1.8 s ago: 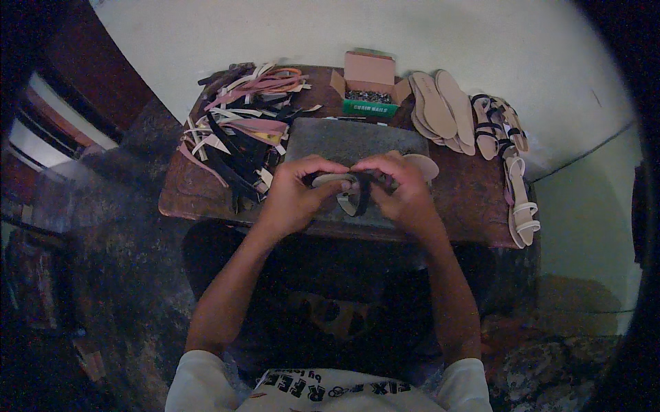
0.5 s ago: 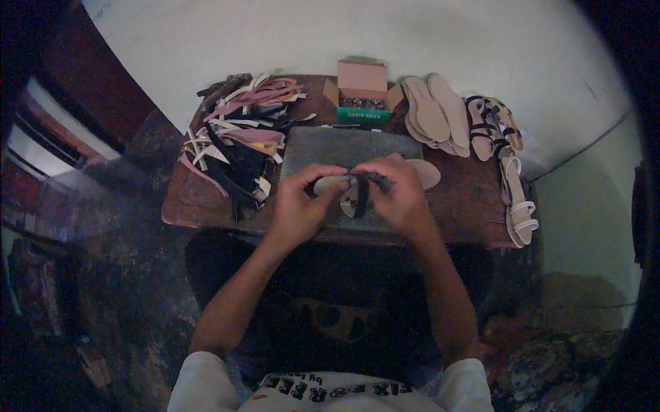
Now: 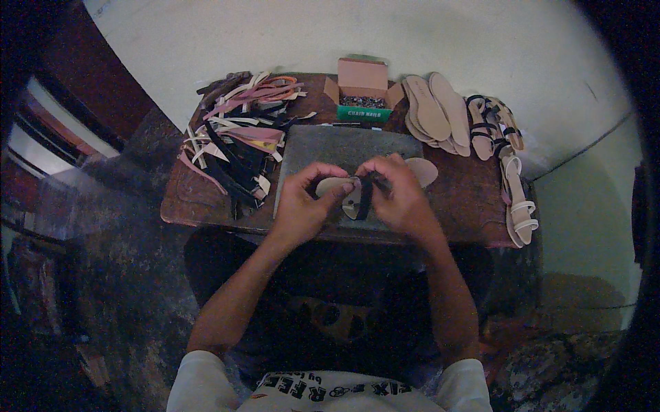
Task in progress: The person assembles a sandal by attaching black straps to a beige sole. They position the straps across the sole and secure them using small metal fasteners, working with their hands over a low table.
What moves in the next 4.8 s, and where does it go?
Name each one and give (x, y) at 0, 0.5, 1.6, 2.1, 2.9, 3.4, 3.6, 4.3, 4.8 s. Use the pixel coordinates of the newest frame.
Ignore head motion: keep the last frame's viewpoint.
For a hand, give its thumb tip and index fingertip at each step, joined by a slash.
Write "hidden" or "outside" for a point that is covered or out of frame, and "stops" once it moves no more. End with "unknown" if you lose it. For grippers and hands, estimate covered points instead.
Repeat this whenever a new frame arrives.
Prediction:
beige sandal sole with black heel strap: (375, 181) (375, 178) (358, 134) (350, 139) (357, 138) (344, 148) (346, 149) (342, 155) (342, 158)
left hand: (349, 189)/(346, 178) (344, 179)/(342, 168) (317, 164)/(314, 154) (334, 172)/(327, 171) (340, 179)/(331, 174) (335, 183)/(327, 171) (336, 188)/(329, 173) (291, 177)/(287, 184) (240, 194)/(234, 188)
right hand: (374, 186)/(365, 172) (365, 181)/(360, 165) (353, 175)/(375, 137) (354, 165)/(356, 155) (370, 159)/(366, 155) (354, 171)/(357, 163) (353, 178)/(358, 165) (327, 199)/(325, 191) (260, 208)/(263, 193)

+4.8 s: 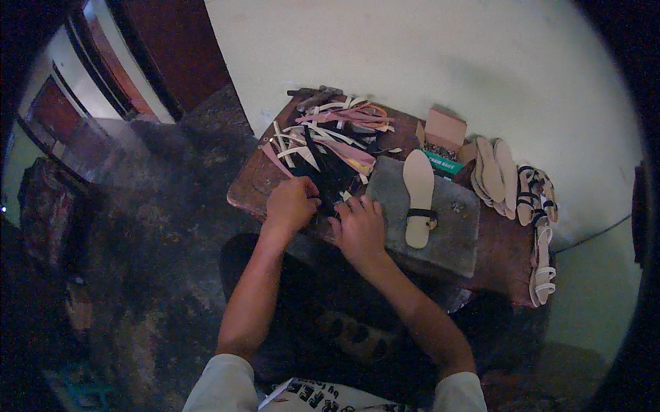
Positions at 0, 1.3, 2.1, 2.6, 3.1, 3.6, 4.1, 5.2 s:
beige sandal sole with black heel strap: (419, 198) (419, 198) (419, 198) (419, 198) (418, 218) (415, 214) (420, 218) (435, 226)
black strap with beige underside: hidden (368, 190) (437, 193) (414, 180) (414, 174) (414, 177) (415, 177) (439, 208)
left hand: (316, 202)/(311, 194) (376, 171)/(370, 169) (412, 200)/(410, 190) (392, 187)/(388, 178) (387, 186)/(391, 177) (385, 181)/(385, 179) (383, 182)/(386, 183) (409, 214)/(409, 200)
right hand: (334, 220)/(341, 207) (381, 185)/(382, 178) (468, 193)/(481, 185) (445, 202)/(450, 187) (441, 223)/(438, 208) (449, 210)/(450, 197) (450, 201)/(454, 178) (468, 216)/(475, 196)

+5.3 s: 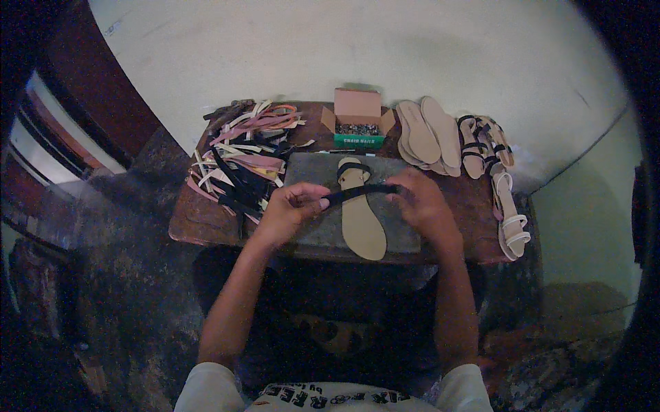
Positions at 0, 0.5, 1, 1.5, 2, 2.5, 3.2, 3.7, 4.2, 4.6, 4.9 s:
beige sandal sole with black heel strap: (359, 209) (359, 209) (357, 212) (360, 184) (360, 178) (367, 172) (359, 177) (356, 175) (360, 173) stops
black strap with beige underside: (357, 192) (359, 202) (358, 205) (356, 194) (356, 189) (361, 180) (354, 186) stops
left hand: (327, 206)/(327, 195) (341, 231)/(333, 220) (346, 234)/(341, 218) (338, 216)/(334, 203) (336, 210)/(335, 194) stops
right hand: (393, 199)/(394, 181) (374, 219)/(376, 204) (367, 220)/(371, 209) (370, 203)/(374, 187) (371, 197)/(374, 182) (375, 189)/(382, 174) (369, 192)/(374, 175) (371, 193)/(374, 174) (373, 192)/(376, 173) (371, 191)/(374, 173) (368, 192)/(374, 174)

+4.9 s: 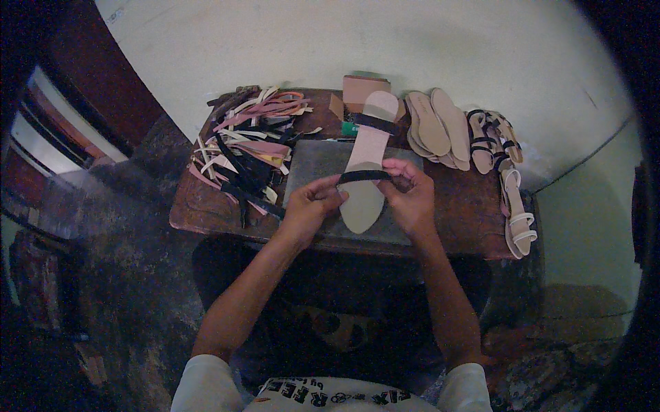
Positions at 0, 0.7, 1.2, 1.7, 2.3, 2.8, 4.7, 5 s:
beige sandal sole with black heel strap: (369, 160) (367, 177) (357, 154) (350, 154) (351, 147) (351, 147) (357, 148) (362, 146)
black strap with beige underside: (364, 175) (353, 133) (350, 163) (344, 160) (347, 164) (347, 170) (357, 175) (360, 175)
left hand: (345, 196)/(339, 180) (338, 187)/(336, 178) (328, 176)/(324, 167) (326, 177)/(321, 166) (325, 175)/(320, 164) (329, 179)/(323, 168) (325, 178)/(327, 170) (330, 180)/(331, 170)
right hand: (376, 182)/(383, 164) (371, 180)/(389, 147) (376, 183)/(378, 162) (367, 187)/(371, 166) (371, 183)/(374, 167) (362, 187)/(368, 167) (373, 184)/(375, 170) (376, 185)/(379, 170)

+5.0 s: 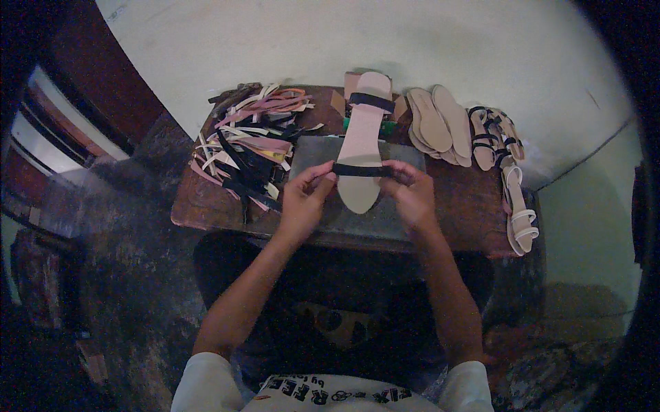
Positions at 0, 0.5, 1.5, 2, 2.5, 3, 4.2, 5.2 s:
beige sandal sole with black heel strap: (364, 142) (365, 142) (349, 141) (353, 139) (351, 142) (353, 142) (353, 145) (350, 152)
black strap with beige underside: (362, 171) (364, 175) (349, 169) (351, 173) (351, 166) (349, 160) (344, 164) (292, 137)
right hand: (379, 181)/(381, 166) (380, 183)/(381, 165) (371, 182)/(372, 166) (374, 184)/(375, 163) (376, 179)/(377, 169) (372, 179)/(373, 168) (360, 185)/(366, 176) (399, 174)/(399, 167)

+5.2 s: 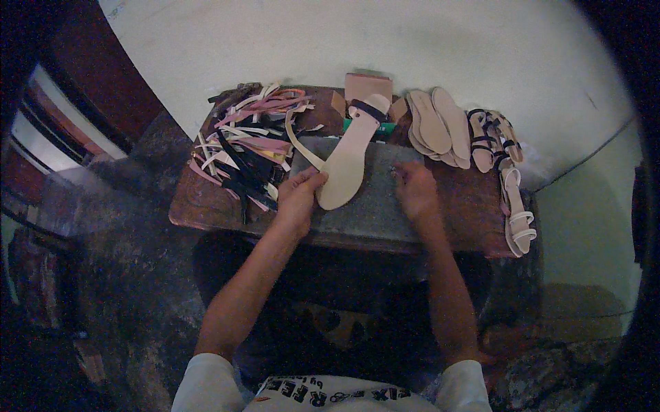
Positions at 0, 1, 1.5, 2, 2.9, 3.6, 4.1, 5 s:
beige sandal sole with black heel strap: (351, 152) (365, 164) (368, 168) (377, 174) (374, 191) (375, 193) stops
black strap with beige underside: (293, 137) (310, 133) (318, 127) (342, 128) (377, 146) (370, 135) (361, 133) (361, 144)
left hand: (325, 174)/(327, 171) (335, 180)/(328, 175) (338, 180)/(331, 174) (346, 184)/(341, 174) (350, 189)/(349, 177) stops
right hand: (398, 175)/(399, 168) (403, 170)/(408, 169) (392, 187)/(385, 183) (370, 192)/(367, 185) (367, 192)/(365, 183) (367, 188)/(369, 182) (369, 186)/(369, 179) (371, 191)/(368, 182)

